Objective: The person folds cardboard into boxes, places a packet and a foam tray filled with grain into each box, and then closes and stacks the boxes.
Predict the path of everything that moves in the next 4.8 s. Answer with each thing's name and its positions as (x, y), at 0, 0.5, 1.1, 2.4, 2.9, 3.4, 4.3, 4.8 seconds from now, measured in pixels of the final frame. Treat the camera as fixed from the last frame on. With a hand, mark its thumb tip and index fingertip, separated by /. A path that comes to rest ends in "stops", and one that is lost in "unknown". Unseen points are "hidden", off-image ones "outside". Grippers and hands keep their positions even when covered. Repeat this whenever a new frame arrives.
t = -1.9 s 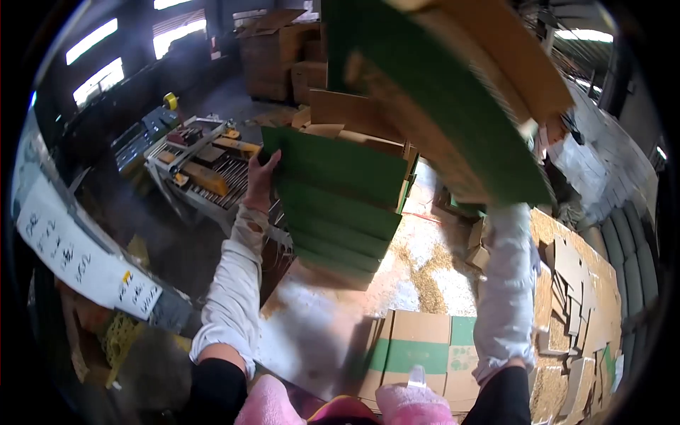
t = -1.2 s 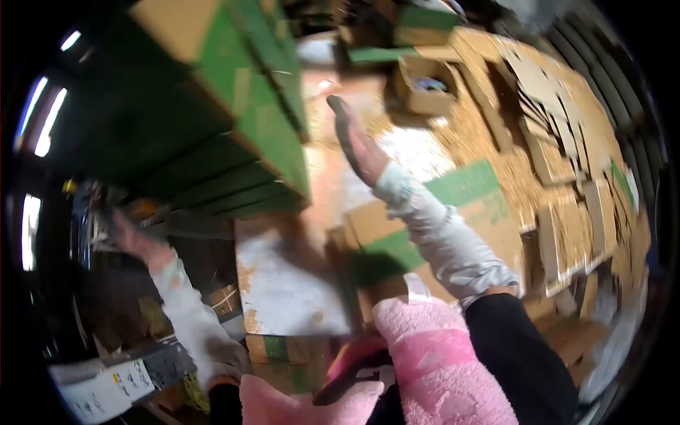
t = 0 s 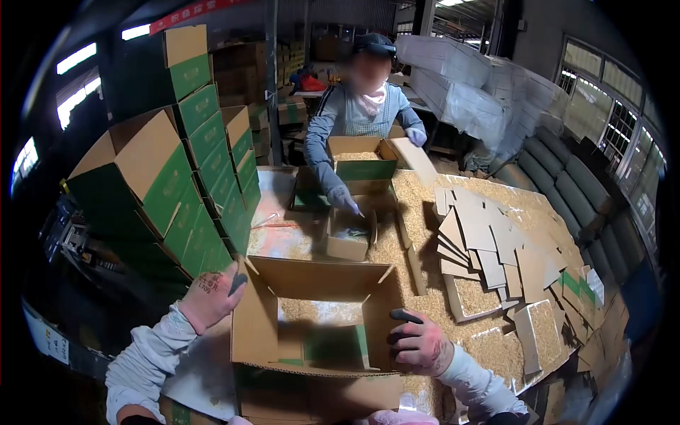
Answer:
green and brown cardboard box: (317, 324) (339, 324) (322, 346) (330, 387) (374, 355) (383, 343) stops
white foam tray of grain: hidden hidden (448, 383) (363, 328) (370, 356) stops
flat cardboard sheet: hidden hidden hidden hidden hidden hidden (454, 218) (373, 328)
left hand: (249, 293)/(250, 270) (352, 325)/(364, 308) (261, 387)/(259, 370) (304, 322)/(308, 306) (328, 332)/(329, 307) (340, 221)/(336, 218) (372, 346)/(387, 330) (328, 327)/(325, 312)
right hand: (390, 364)/(385, 361) (374, 355)/(397, 310) (390, 348)/(389, 339) (422, 340)/(417, 329) (402, 363)/(408, 345) (497, 317)/(507, 296) (447, 221)/(448, 217) (419, 375)/(417, 370)

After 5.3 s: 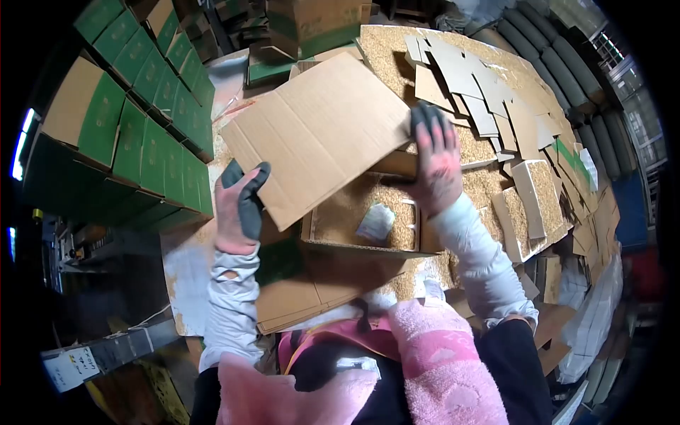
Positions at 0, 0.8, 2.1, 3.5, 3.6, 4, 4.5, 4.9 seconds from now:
green and brown cardboard box: (297, 282) (297, 282) (297, 282) (320, 207) (315, 210) (320, 210) (291, 237) (283, 246)
flat cardboard sheet: (317, 136) (382, 209) hidden hidden hidden hidden hidden hidden
left hand: (263, 171)/(266, 154) (347, 218)/(345, 191) (49, 229)/(37, 228) (325, 214)/(355, 198) (324, 215)/(347, 196) (248, 173)/(224, 143) (218, 243)/(214, 229) (239, 235)/(228, 216)
right hand: (394, 165)/(410, 114) (455, 183)/(463, 156) (123, 112)/(105, 104) (357, 249)/(347, 252) (397, 240)/(362, 213) (360, 211)/(404, 165) (354, 240)/(356, 216) (394, 226)/(408, 203)

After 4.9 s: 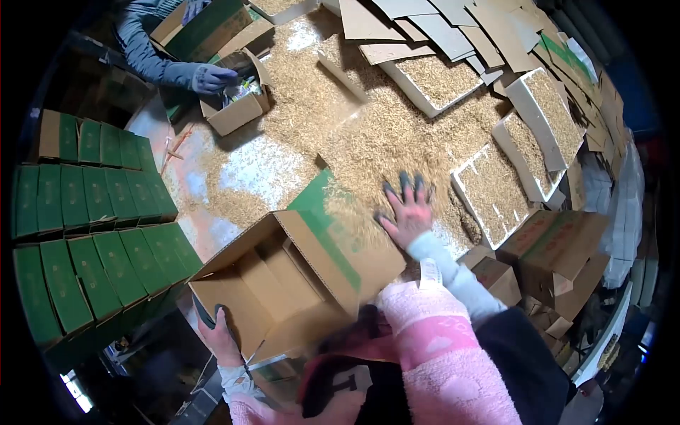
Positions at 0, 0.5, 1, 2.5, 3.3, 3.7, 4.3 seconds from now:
green and brown cardboard box: (271, 287) (277, 290) (278, 293) (343, 246) (347, 239) stops
white foam tray of grain: (372, 159) (366, 147) (303, 125) (332, 228) (336, 246) stops
left hand: (220, 310)/(202, 294) (219, 316)/(203, 300) (219, 316)/(202, 295) (235, 262)/(218, 235) (249, 183)/(229, 187) (253, 80)/(264, 77) (233, 93)/(216, 94)
right hand: (379, 219)/(387, 185) (392, 171)/(425, 174) (333, 121)/(363, 114) (380, 218)/(382, 186) (307, 239)/(299, 226) (388, 15)/(392, 9) (399, 1)/outside

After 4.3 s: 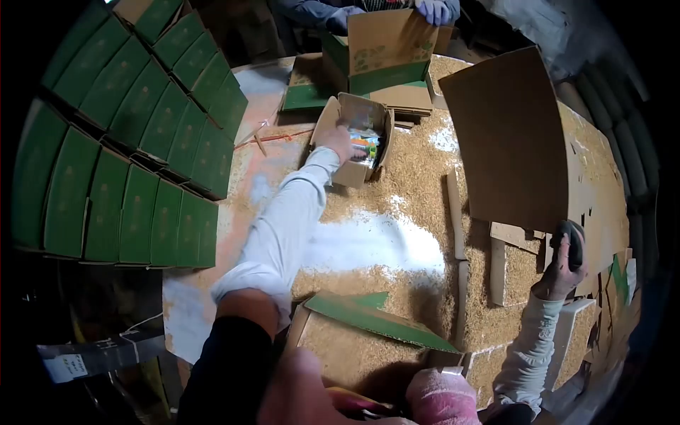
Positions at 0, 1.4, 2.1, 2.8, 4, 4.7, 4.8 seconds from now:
green and brown cardboard box: (252, 374) (252, 374) (252, 374) (266, 375) outside (412, 400) (400, 383)
flat cardboard sheet: (508, 143) (357, 352) hidden hidden hidden hidden hidden
left hand: (361, 149)/(344, 133) (306, 351)/(302, 323) unknown
right hand: (566, 235)/(566, 224) (416, 372)/(435, 344) unknown

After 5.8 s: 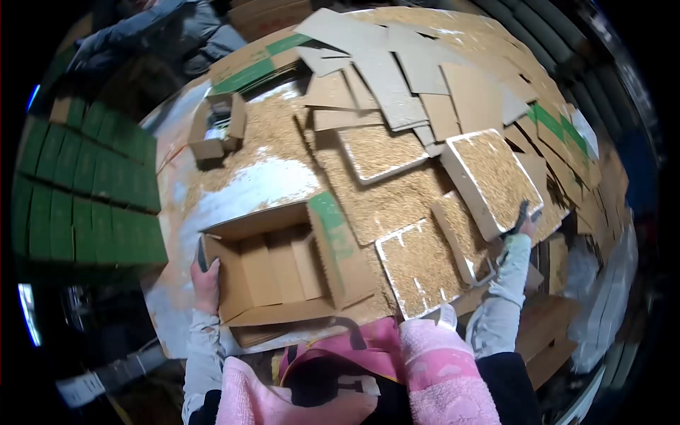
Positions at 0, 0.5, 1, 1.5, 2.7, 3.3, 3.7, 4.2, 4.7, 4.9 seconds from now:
green and brown cardboard box: (271, 266) (271, 307) (304, 261) (312, 245) stops
white foam tray of grain: (492, 181) (255, 202) (311, 261) (317, 252) (317, 252) (317, 252) (317, 252) (317, 252) hidden hidden
flat cardboard sheet: hidden hidden (249, 109) (293, 72) (294, 61) (353, 119) (340, 188) (282, 159) (316, 230) (310, 243)
flat cardboard sheet: hidden hidden hidden hidden hidden hidden hidden (393, 165) (364, 92) (364, 92)
left hand: (215, 262)/(209, 247) (225, 227)/(230, 213) (235, 247)/(226, 222) (212, 117)/(217, 110) (262, 211)/(253, 177) (326, 204)/(304, 133) (322, 249)/(319, 171) (238, 208)/(236, 195) (282, 274)/(295, 257) (252, 263)/(264, 245)
right hand: (523, 203)/(530, 204) (296, 220)/(284, 209) (338, 246)/(332, 223) (311, 91)/(307, 83) (329, 30)/(332, 24) (309, 179)/(358, 95) (339, 200)/(342, 165) (443, 182)/(444, 180) (437, 169)/(437, 154) (395, 245)/(389, 229)

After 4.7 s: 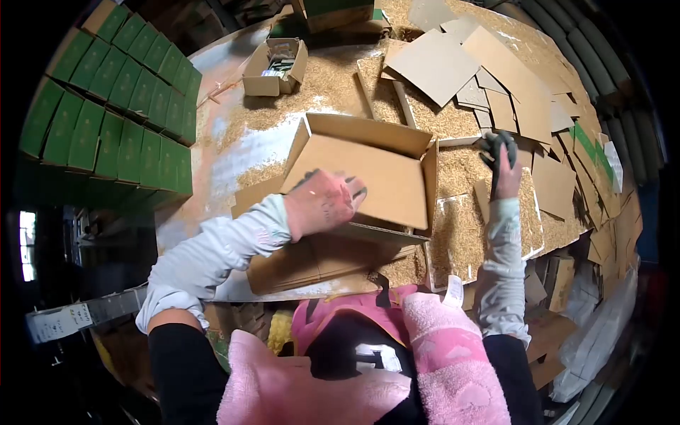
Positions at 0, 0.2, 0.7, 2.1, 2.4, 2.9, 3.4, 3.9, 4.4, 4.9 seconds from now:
green and brown cardboard box: (361, 181) (361, 181) (296, 192) (158, 230) stops
green and brown cardboard box: (313, 260) (313, 260) (313, 260) (273, 208) (268, 219) (302, 188) (287, 214) (336, 212) (332, 204) (303, 256)
white foam tray of grain: (521, 218) (521, 218) (521, 218) (521, 218) (521, 218) (521, 218) (521, 218) (521, 218) (498, 214) (310, 167)
flat cardboard sheet: (367, 181) (353, 195) (353, 195) hidden hidden hidden hidden hidden hidden hidden
left hand: (344, 205)/(361, 190) (319, 185)/(330, 173) (238, 225)/(228, 207) (203, 237)/(210, 239) (208, 207)/(211, 193) (326, 201)/(342, 176) (256, 219)/(240, 172) (266, 189)/(258, 168) (269, 187)/(267, 172) (266, 173)/(271, 160)
right hand: (500, 142)/(500, 130) (448, 205)/(443, 191) (345, 199)/(356, 180) (322, 190)/(318, 183) (359, 243)/(344, 236) (361, 249)/(349, 191) (351, 191)/(372, 148) (488, 219)/(510, 212) (525, 246)/(523, 246) (394, 176)/(388, 161)

